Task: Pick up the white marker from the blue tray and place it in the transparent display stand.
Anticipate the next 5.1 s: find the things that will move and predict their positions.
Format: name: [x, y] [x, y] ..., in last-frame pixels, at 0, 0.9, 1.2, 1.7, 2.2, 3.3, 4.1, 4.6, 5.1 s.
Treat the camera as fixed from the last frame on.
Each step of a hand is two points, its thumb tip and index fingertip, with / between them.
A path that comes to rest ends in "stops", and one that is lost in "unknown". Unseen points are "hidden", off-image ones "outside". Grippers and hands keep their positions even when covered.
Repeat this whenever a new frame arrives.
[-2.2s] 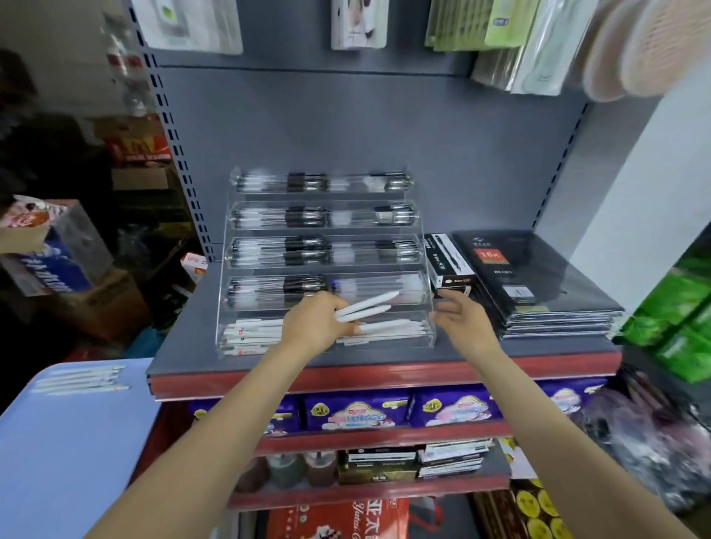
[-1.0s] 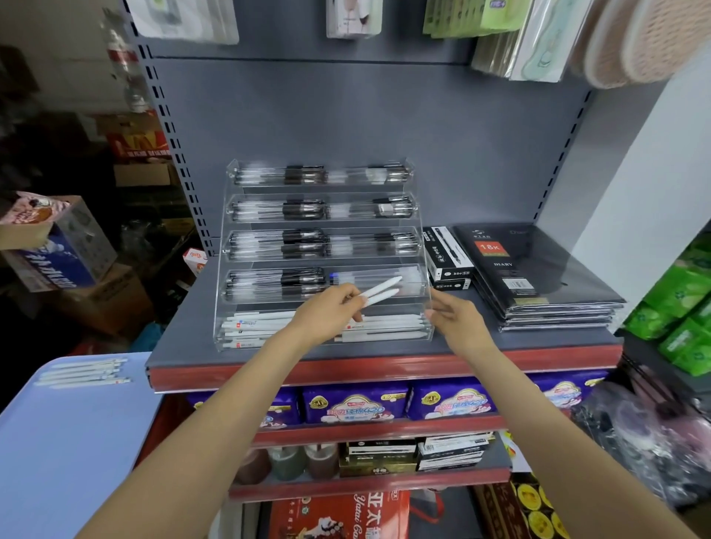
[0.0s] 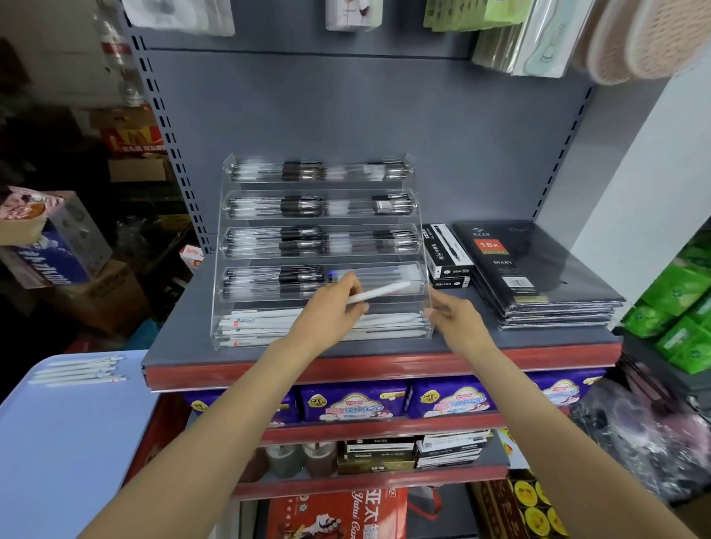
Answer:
bunch of white markers: [373, 293] [371, 302] [386, 313] hidden hidden hidden hidden hidden hidden
bunch of white markers: [76, 376] [76, 376] [76, 376] [76, 376] [76, 376] [76, 376] [82, 392] [74, 377] [79, 287]
left hand: [363, 304]/[359, 301] [364, 305]/[359, 303] [374, 306]/[376, 299] [358, 309]/[361, 306] [354, 305]/[360, 297] outside [26, 405]/[48, 375] [34, 380]/[38, 400] [60, 291]/[76, 296]
right hand: [425, 310]/[427, 284] [426, 310]/[427, 284] [426, 311]/[427, 285] [424, 310]/[426, 285] [428, 306]/[429, 284] [52, 389]/[65, 371] [83, 396]/[104, 380] [64, 385]/[55, 394] [71, 339]/[69, 348]

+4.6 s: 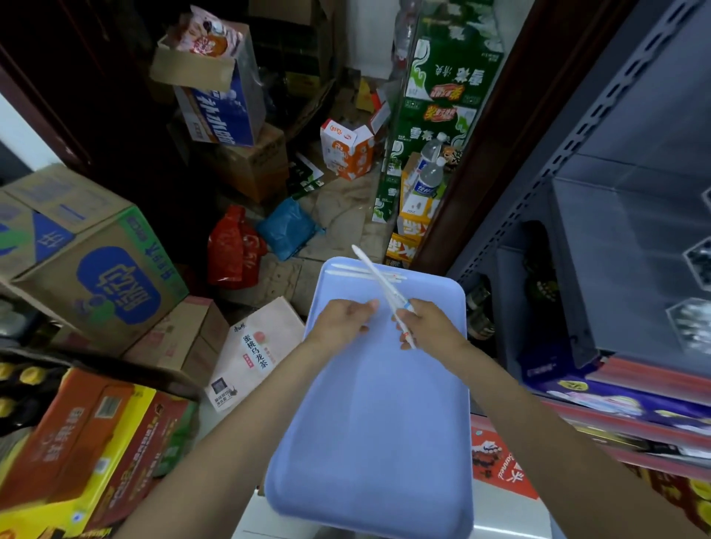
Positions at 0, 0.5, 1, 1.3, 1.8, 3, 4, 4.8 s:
bunch of white markers: [390, 297] [580, 236] outside outside outside outside outside hidden
left hand: [376, 299]/[375, 319] [624, 254]/[633, 264] outside outside outside outside outside outside
right hand: [397, 309]/[395, 319] [597, 318]/[590, 329] outside outside outside outside stops

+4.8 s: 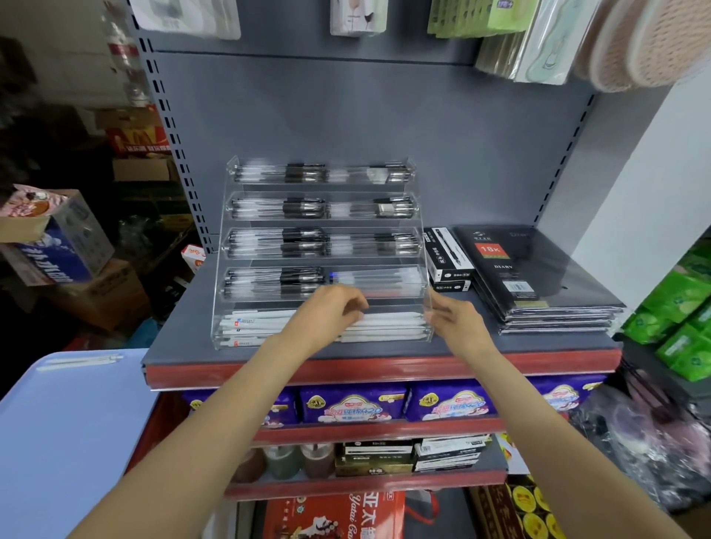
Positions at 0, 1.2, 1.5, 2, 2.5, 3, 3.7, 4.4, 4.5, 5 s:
bunch of white markers: [80, 361] [80, 361] [80, 361] [80, 361] [70, 373] [55, 387] [215, 273] [390, 298] [393, 300] [372, 303]
left hand: [361, 312]/[366, 306] [313, 302]/[323, 297] [126, 318]/[138, 307] [19, 382]/[30, 360] [32, 397]/[47, 363] [48, 371]/[40, 393] [223, 283]/[221, 304] [390, 303]/[376, 304] [395, 307]/[381, 303] [369, 306]/[366, 304]
right hand: [426, 316]/[427, 289] [382, 297]/[378, 274] [176, 314]/[162, 302] [66, 371]/[85, 350] [79, 378]/[97, 364] [52, 397]/[56, 402] [280, 307]/[273, 303] [426, 311]/[425, 296] stops

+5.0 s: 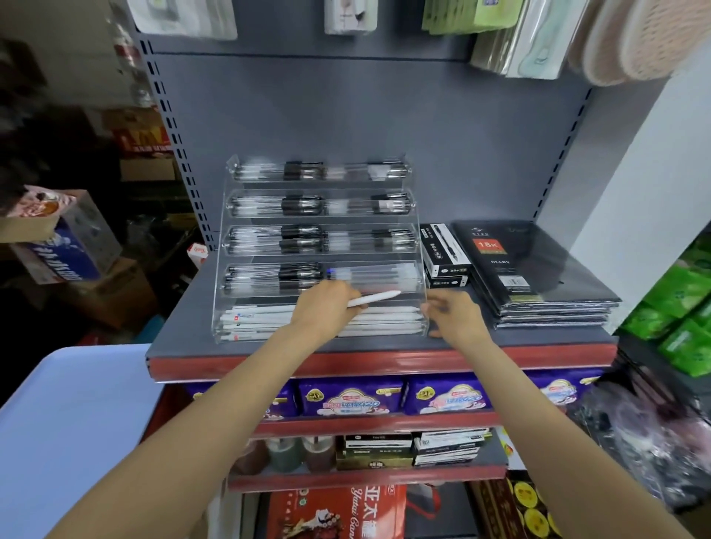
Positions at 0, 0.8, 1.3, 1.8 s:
bunch of white markers: [369, 299] [392, 310] hidden hidden
left hand: [365, 302]/[363, 300] [386, 312]/[391, 304] [341, 315]/[363, 305] [359, 337]/[366, 305]

